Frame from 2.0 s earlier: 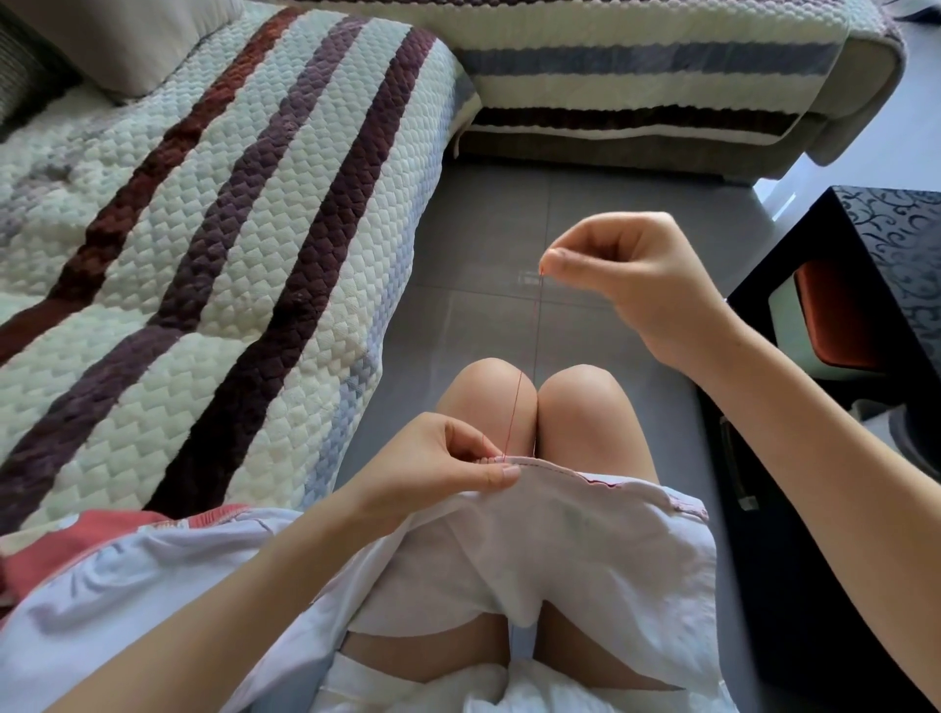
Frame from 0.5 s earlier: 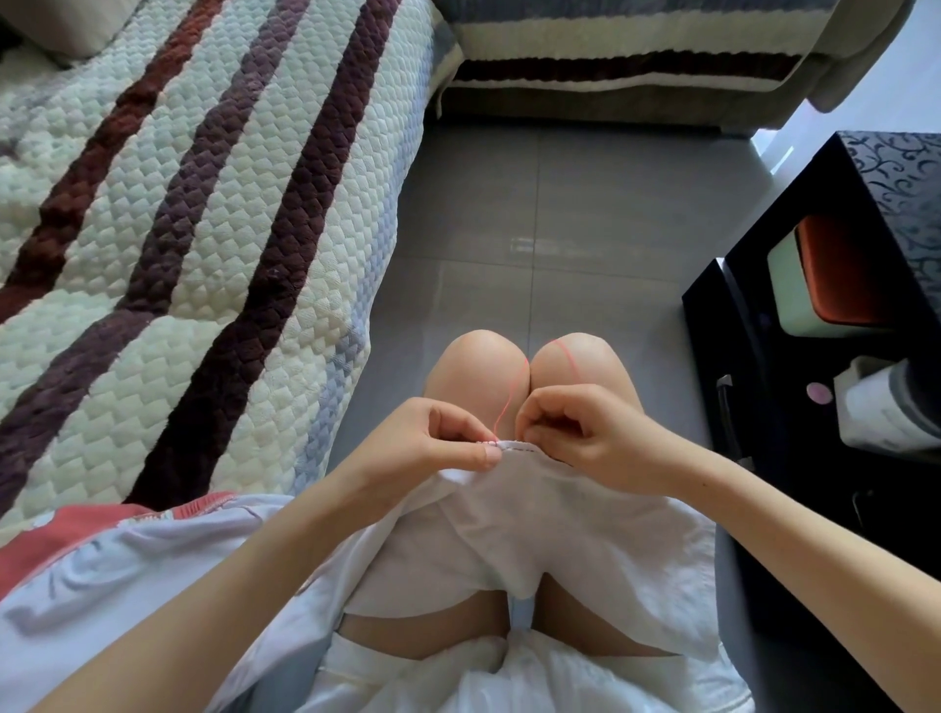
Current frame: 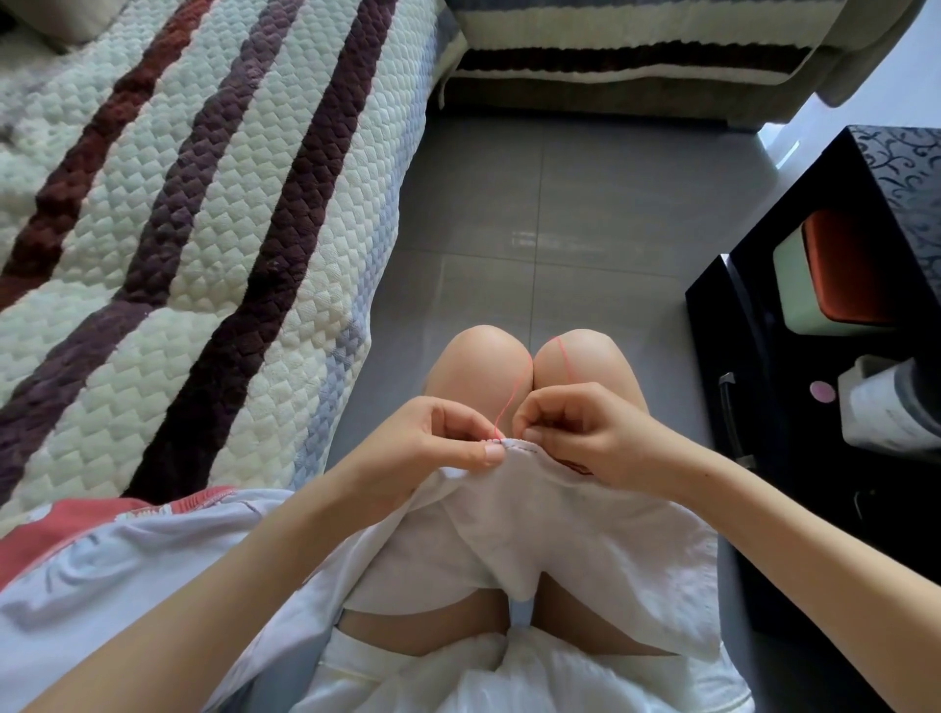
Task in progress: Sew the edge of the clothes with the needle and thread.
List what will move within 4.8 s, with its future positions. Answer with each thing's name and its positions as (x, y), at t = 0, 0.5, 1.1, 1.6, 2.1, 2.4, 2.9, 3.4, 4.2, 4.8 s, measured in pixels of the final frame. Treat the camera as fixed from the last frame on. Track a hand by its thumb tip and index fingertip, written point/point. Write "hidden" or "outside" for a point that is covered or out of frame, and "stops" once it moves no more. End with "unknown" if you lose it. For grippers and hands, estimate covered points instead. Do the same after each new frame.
white garment with pink trim: (463, 526) (459, 525) (462, 522) (464, 542) (458, 535) (458, 535) (458, 535) (468, 537) (458, 542) (455, 551)
sewing needle with red thread: (513, 437) (512, 435) (520, 416) (510, 436) (603, 269) (533, 304) (610, 249) (836, 59) (544, 389) (592, 185)
left hand: (505, 458)/(512, 460) (508, 453)/(514, 455) (510, 422)/(520, 429) (529, 436)/(521, 446) (517, 276)/(509, 296) (544, 227)/(590, 212) (516, 348)/(511, 338) (524, 438)/(506, 454) (518, 459)/(507, 468) (520, 473)/(501, 481)
right hand: (520, 430)/(523, 447) (508, 433)/(511, 448) (541, 415)/(521, 399) (526, 408)/(506, 425) (618, 286)/(604, 290) (524, 309)/(527, 316) (601, 254)/(605, 259) (843, 89)/(839, 62) (530, 402)/(536, 407) (557, 207)/(555, 234)

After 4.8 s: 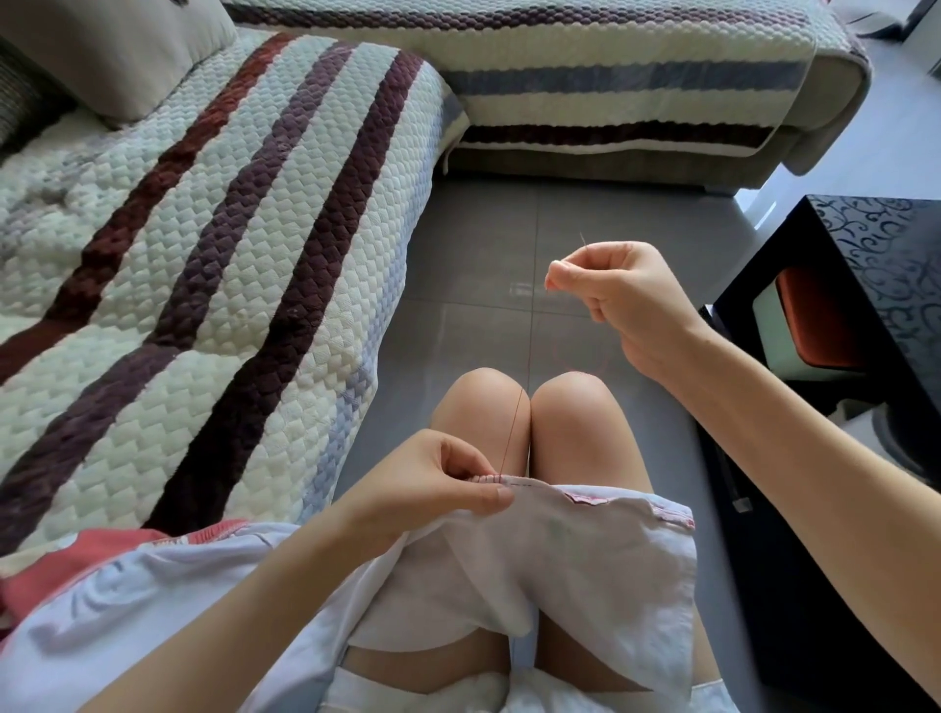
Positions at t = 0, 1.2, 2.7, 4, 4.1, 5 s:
white garment with pink trim: (463, 566) (467, 552) (472, 555) (467, 573) (473, 563) (451, 550)
sewing needle with red thread: (579, 247) (514, 465) (518, 468) (570, 426) (609, 389) (547, 347)
left hand: (521, 499)/(503, 506) (502, 485)/(512, 485) (516, 484)/(524, 493) (526, 459)/(528, 474) (527, 446)/(539, 455) (551, 280)/(554, 303)
right hand: (550, 264)/(549, 287) (516, 459)/(501, 476) (517, 469)/(514, 476) (583, 415)/(579, 430) (601, 385)/(616, 404) (522, 380)/(525, 355)

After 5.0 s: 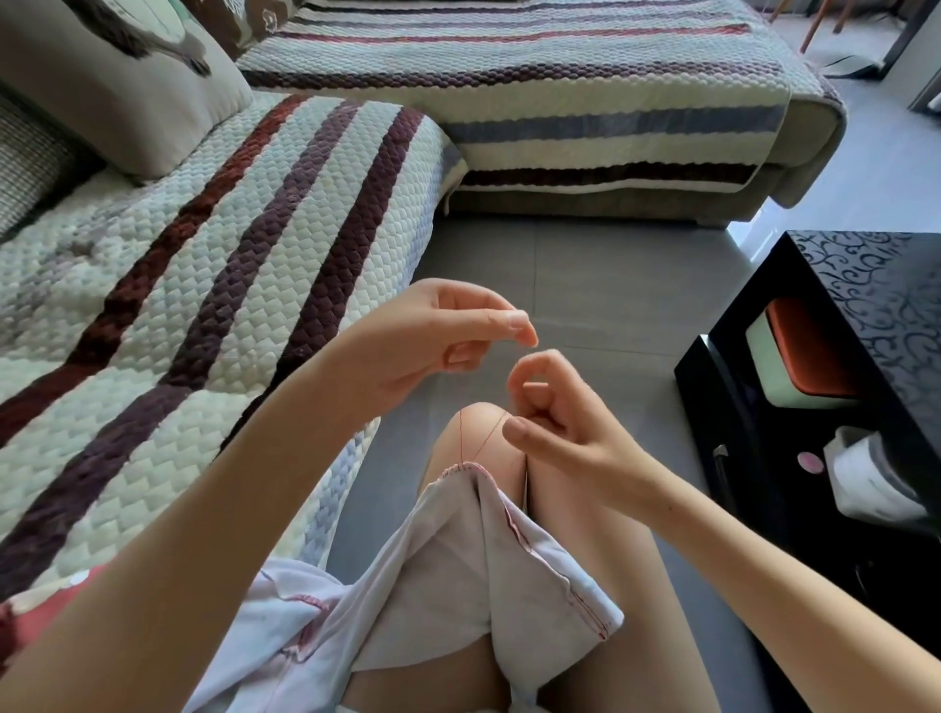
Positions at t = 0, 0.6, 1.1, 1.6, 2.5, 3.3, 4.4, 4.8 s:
white garment with pink trim: (441, 581) (445, 573) (446, 571) (434, 579) (422, 571) (474, 589) (483, 568) (485, 569)
sewing needle with red thread: (529, 385) (611, 280) (740, 288) (519, 459) (509, 473) (627, 493) (533, 504) (533, 513)
left hand: (529, 325)/(532, 346) (505, 484)/(481, 495) (490, 489)/(490, 492) (482, 495)/(485, 497) (480, 487)/(471, 491) (515, 526)/(515, 525) (524, 514)/(532, 511) (531, 518)/(536, 521)
right hand: (506, 416)/(509, 392) (594, 299)/(585, 308) (733, 296)/(716, 293) (502, 468)/(519, 476) (469, 479)/(511, 483) (601, 499)/(616, 499) (547, 493)/(534, 510) (540, 507)/(526, 515)

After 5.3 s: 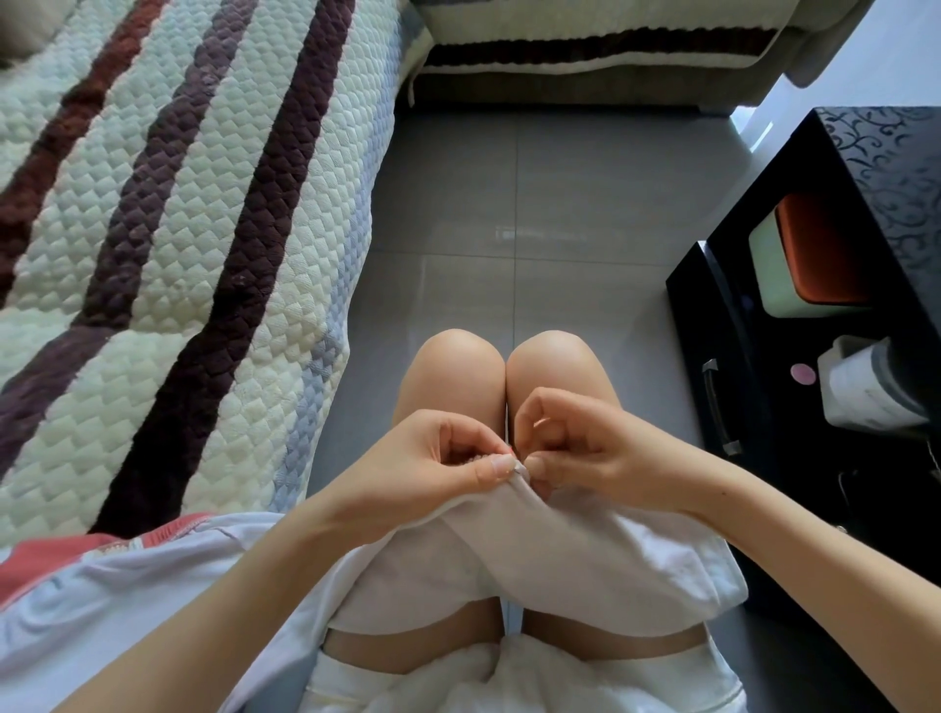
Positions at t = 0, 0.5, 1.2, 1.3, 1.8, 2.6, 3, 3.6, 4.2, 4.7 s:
white garment with pink trim: (463, 551) (467, 556) (456, 577) (453, 577) (461, 562) (493, 590) (504, 575) (504, 575) (499, 534) (493, 547)
sewing needle with red thread: (520, 466) (519, 460) (494, 466) (504, 464) (658, 333) (702, 456) (700, 465) (646, 540) (687, 457) (564, 353)
left hand: (521, 463)/(529, 477) (517, 459)/(528, 476) (546, 478)/(535, 478) (549, 466)/(535, 469) (522, 416)/(512, 420) (619, 482)/(555, 521) (580, 447)/(575, 467) (663, 418)/(721, 423) (647, 235)/(645, 302) (628, 261)/(595, 286)
right hand: (520, 462)/(518, 457) (524, 452)/(511, 456) (515, 458)/(484, 462) (522, 455)/(494, 458) (662, 341)/(642, 350) (709, 463)/(686, 469) (711, 481)/(679, 480) (636, 547)/(648, 558) (674, 451)/(682, 466) (574, 362)/(562, 327)

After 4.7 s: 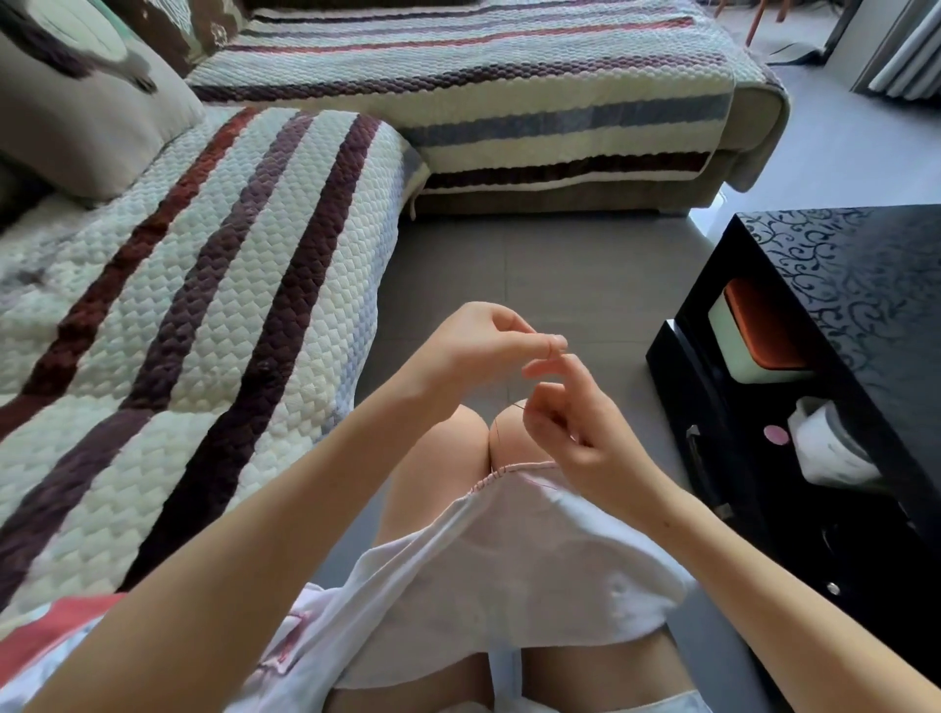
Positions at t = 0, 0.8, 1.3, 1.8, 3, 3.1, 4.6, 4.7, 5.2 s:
white garment with pink trim: (470, 573) (484, 578) (477, 576) (473, 571) (457, 582) (461, 585) (475, 617) stops
sewing needle with red thread: (522, 407) (618, 217) (545, 405) (538, 441) (501, 491) (505, 497) (540, 545) (541, 547) (531, 543)
left hand: (563, 335)/(543, 355) (536, 493)/(534, 508) (503, 529)/(490, 527) (501, 518)/(496, 517) (495, 522)/(493, 520) (498, 519)/(498, 520) (541, 556)/(536, 565) (549, 557)/(542, 567) (534, 556)/(529, 567)
right hand: (531, 414)/(518, 386) (607, 225)/(594, 227) (530, 422)/(522, 419) (538, 447)/(533, 453) (515, 473)/(512, 492) (515, 483)/(509, 497) (541, 551)/(536, 564) (540, 549)/(537, 567) (527, 543)/(529, 559)

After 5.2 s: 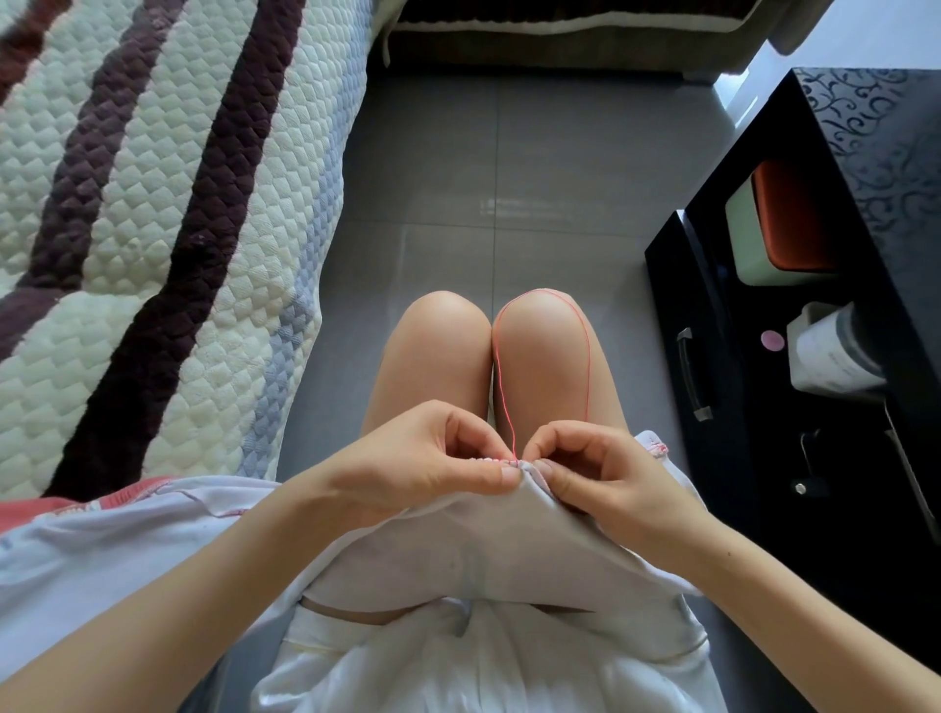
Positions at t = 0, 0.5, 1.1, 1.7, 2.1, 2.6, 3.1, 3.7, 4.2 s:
white garment with pink trim: (456, 547) (456, 547) (457, 548) (470, 529) stops
sewing needle with red thread: (525, 462) (522, 448) (520, 453) (643, 319) (541, 320) (612, 265) (773, 116) (559, 391) (568, 244)
left hand: (528, 477)/(522, 489) (523, 452)/(527, 468) (526, 452)/(514, 469) (485, 344)/(501, 348) (547, 258)/(573, 268) (505, 325)/(513, 322) (543, 443)/(537, 458) (531, 438)/(527, 446) (535, 446)/(528, 450)
right hand: (520, 461)/(521, 479) (533, 453)/(521, 464) (534, 431)/(526, 441) (646, 323)/(630, 337) (545, 331)/(533, 325) (617, 260)/(596, 280) (763, 137)/(747, 124) (560, 401)/(553, 407) (561, 236)/(558, 244)

